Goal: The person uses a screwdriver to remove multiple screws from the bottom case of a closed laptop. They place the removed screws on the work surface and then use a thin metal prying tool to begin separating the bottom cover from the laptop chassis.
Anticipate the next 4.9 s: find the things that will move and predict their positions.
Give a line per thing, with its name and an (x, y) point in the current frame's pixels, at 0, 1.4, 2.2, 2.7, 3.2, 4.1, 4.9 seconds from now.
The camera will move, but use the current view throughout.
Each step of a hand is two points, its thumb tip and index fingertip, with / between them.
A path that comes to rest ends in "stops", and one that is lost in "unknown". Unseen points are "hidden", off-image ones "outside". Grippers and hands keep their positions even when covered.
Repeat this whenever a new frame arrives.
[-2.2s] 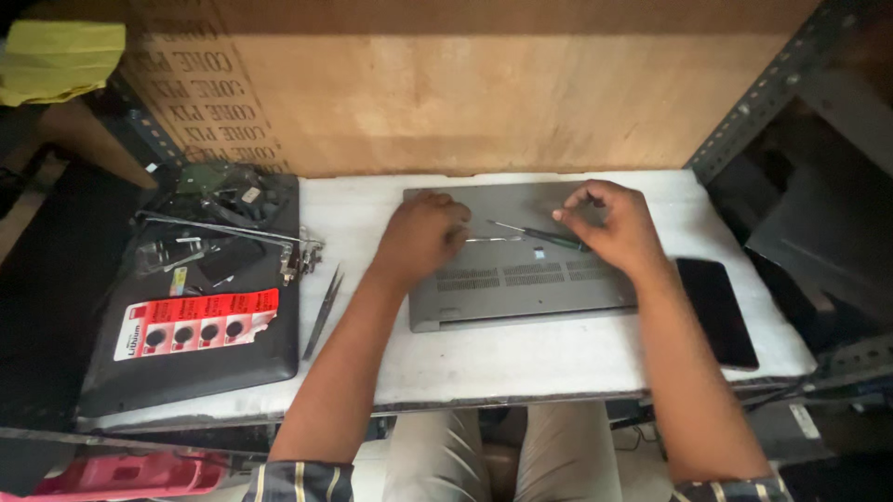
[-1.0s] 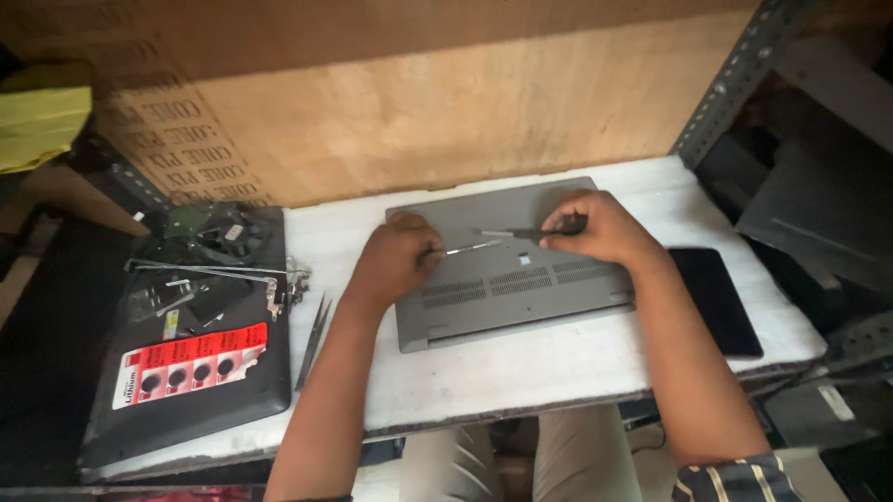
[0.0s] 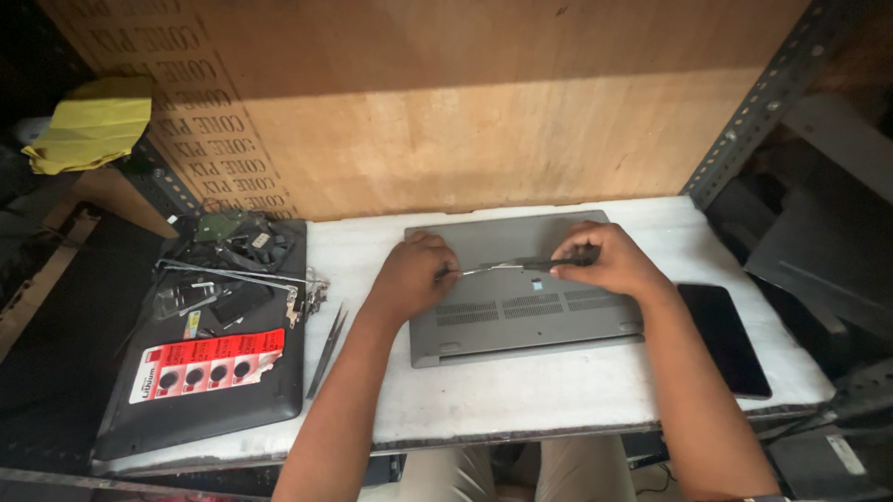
green and black screwdriver: (537, 264) (573, 260) (549, 290) (550, 295) (550, 297) (553, 301) (560, 284)
thin metal prying tool: (469, 272) hidden (378, 295) stops
left hand: (454, 277)/(450, 272) (395, 275)/(377, 266) (542, 313)/(543, 303) (545, 314)/(550, 307) (548, 314)/(555, 302) (549, 321)/(555, 285) (526, 347)/(542, 325)
right hand: (556, 276)/(558, 264) (576, 250)/(581, 204) (543, 283)/(543, 248) (546, 297)/(551, 257) (563, 282)/(543, 263) (567, 294)/(551, 269) (572, 276)/(562, 244)

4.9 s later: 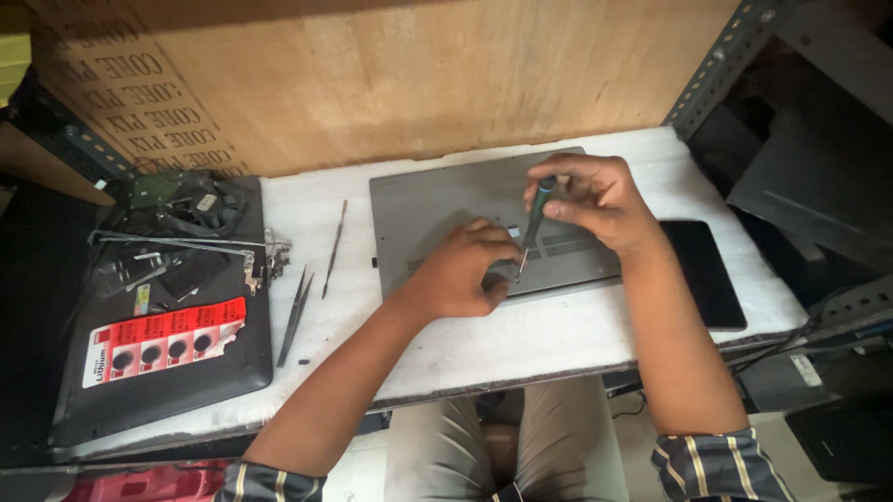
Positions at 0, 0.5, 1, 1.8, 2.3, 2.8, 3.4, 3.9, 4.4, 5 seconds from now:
green and black screwdriver: (534, 223) (551, 184) (499, 208) (381, 253) (387, 254) (382, 262) (378, 265) (382, 269) (383, 273) (381, 265)
left hand: (501, 292)/(517, 268) (392, 256)/(388, 249) (357, 251)/(330, 245) (355, 284)/(349, 259) (355, 280)/(356, 260) (358, 275)/(358, 260) (319, 278)/(321, 276) (356, 223)/(346, 203) (364, 236)/(356, 219) (367, 237)/(358, 221)
right hand: (547, 213)/(536, 178) (568, 167)/(570, 133) (513, 188)/(515, 147) (384, 237)/(371, 201) (389, 237)/(379, 200) (383, 240)/(373, 208) (380, 246)/(369, 211) (382, 254)/(368, 223) (376, 268)/(372, 230) (372, 281)/(370, 224)

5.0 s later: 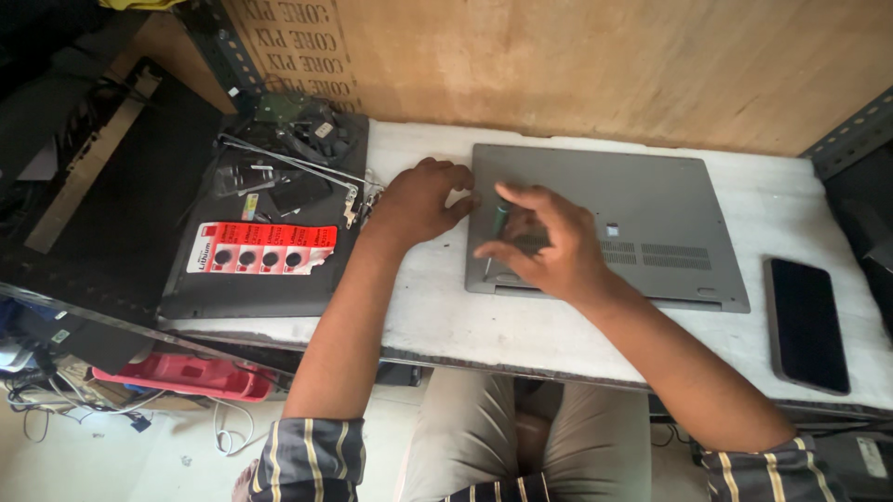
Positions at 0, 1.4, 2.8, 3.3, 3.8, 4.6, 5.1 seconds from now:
green and black screwdriver: (497, 234) (498, 238) (494, 241) (504, 224) (549, 180) (497, 157) (488, 159)
left hand: (473, 205)/(468, 188) (500, 264)/(523, 222) (481, 280)/(501, 235) (466, 278)/(480, 263) (446, 256)/(442, 246) (449, 195)/(464, 191) (471, 182)/(481, 172)
right hand: (482, 248)/(501, 191) (496, 254)/(500, 203) (485, 255)/(489, 202) (502, 228)/(518, 171) (550, 181)/(591, 127) (502, 164)/(508, 105) (490, 155)/(496, 100)

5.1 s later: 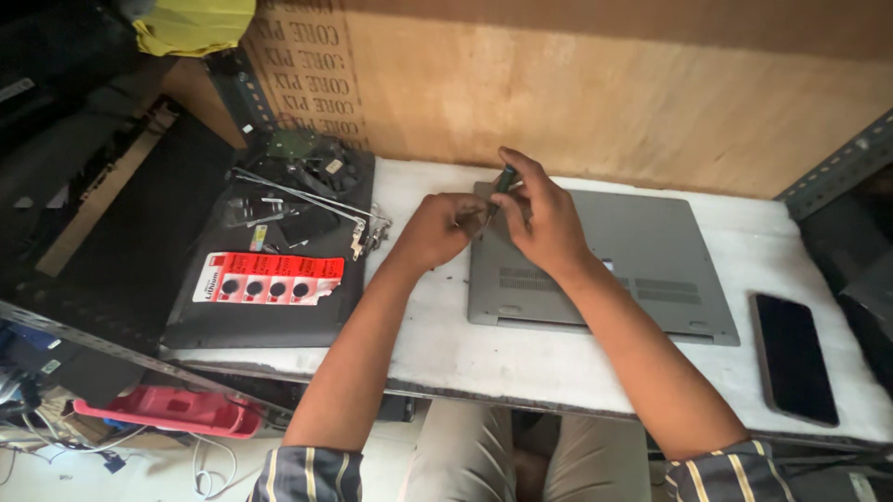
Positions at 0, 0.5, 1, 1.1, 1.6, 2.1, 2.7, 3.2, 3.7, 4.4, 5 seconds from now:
green and black screwdriver: (495, 201) (492, 201) (487, 203) (492, 202) (491, 203) (495, 197) (495, 201) (496, 194) (505, 197) (529, 184) (602, 197)
left hand: (479, 221)/(487, 212) (488, 216)/(499, 201) (491, 220)/(474, 208) (491, 220)/(480, 195) (494, 225)/(487, 204) (487, 221)/(481, 180) (498, 219)/(480, 173) (492, 215)/(485, 152) (458, 246)/(481, 238) (457, 257)/(466, 260) (479, 266)/(484, 248)
right hand: (498, 198)/(505, 150) (487, 197)/(492, 154) (497, 201)/(487, 162) (490, 200)/(493, 162) (494, 203)/(493, 166) (490, 205)/(494, 161) (491, 197)/(493, 162) (498, 192)/(498, 153) (515, 187)/(513, 147) (541, 173)/(550, 134) (610, 182)/(625, 142)

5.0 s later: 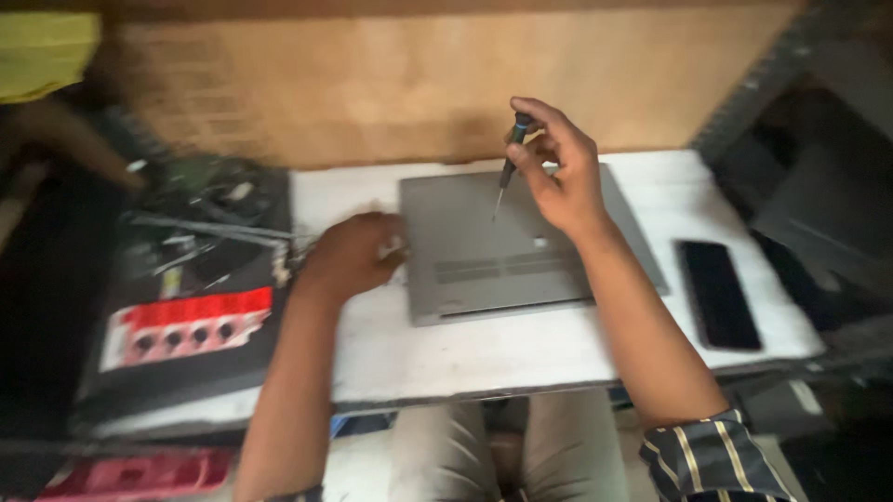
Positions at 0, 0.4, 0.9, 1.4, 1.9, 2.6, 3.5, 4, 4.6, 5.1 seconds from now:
green and black screwdriver: (508, 165) (664, 219) (716, 223) (707, 251) (700, 253) (689, 251) (697, 245) (692, 245) (705, 248) (704, 246)
left hand: (402, 258)/(403, 239) (417, 255)/(409, 225) (418, 255)/(408, 224) (416, 256)/(407, 226) (418, 253)/(409, 223) (449, 236)/(449, 228) (683, 268)/(681, 250) (681, 270)/(680, 260) (681, 279)/(674, 269) (645, 293)/(652, 285)
right hand: (513, 148)/(518, 103) (673, 200)/(697, 165) (738, 200)/(768, 173) (724, 228)/(742, 201) (699, 229)/(733, 206) (707, 226)/(721, 204) (717, 225)/(721, 201) (715, 232)/(719, 203) (716, 229)/(737, 202) (732, 228)/(741, 194)

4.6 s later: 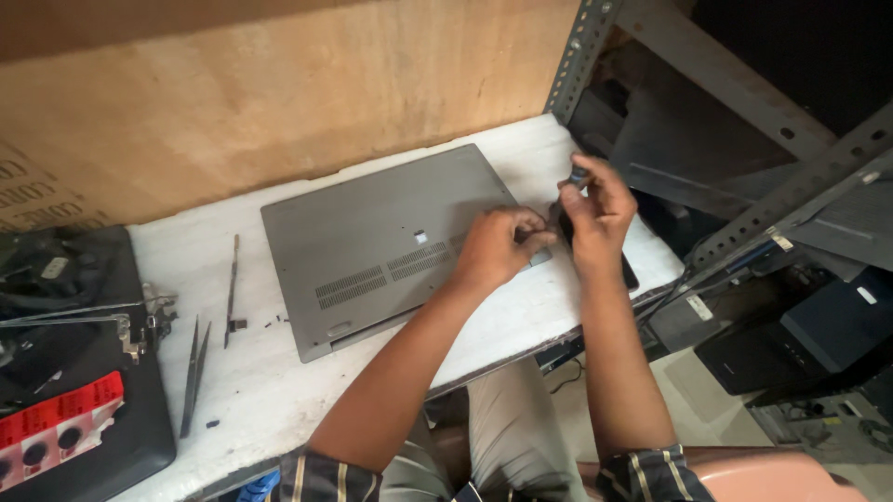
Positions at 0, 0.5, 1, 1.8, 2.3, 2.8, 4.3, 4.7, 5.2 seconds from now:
green and black screwdriver: (561, 205) (557, 203) (600, 194) (533, 130) (515, 145) stops
left hand: (551, 238)/(544, 230) (525, 260)/(529, 251) (531, 249)/(532, 238) (313, 285)/(296, 284) (312, 259)/(305, 251) (480, 230)/(467, 197) (504, 161)/(512, 141) (511, 162)/(513, 149) (513, 164)/(520, 149)
right hand: (562, 186)/(573, 157) (575, 181)/(574, 149) (639, 165)/(653, 140) (567, 97)/(574, 75) (522, 119)/(527, 94) (527, 122)/(536, 96) (524, 119)/(522, 97) (532, 115)/(532, 93) (519, 120)/(525, 94)

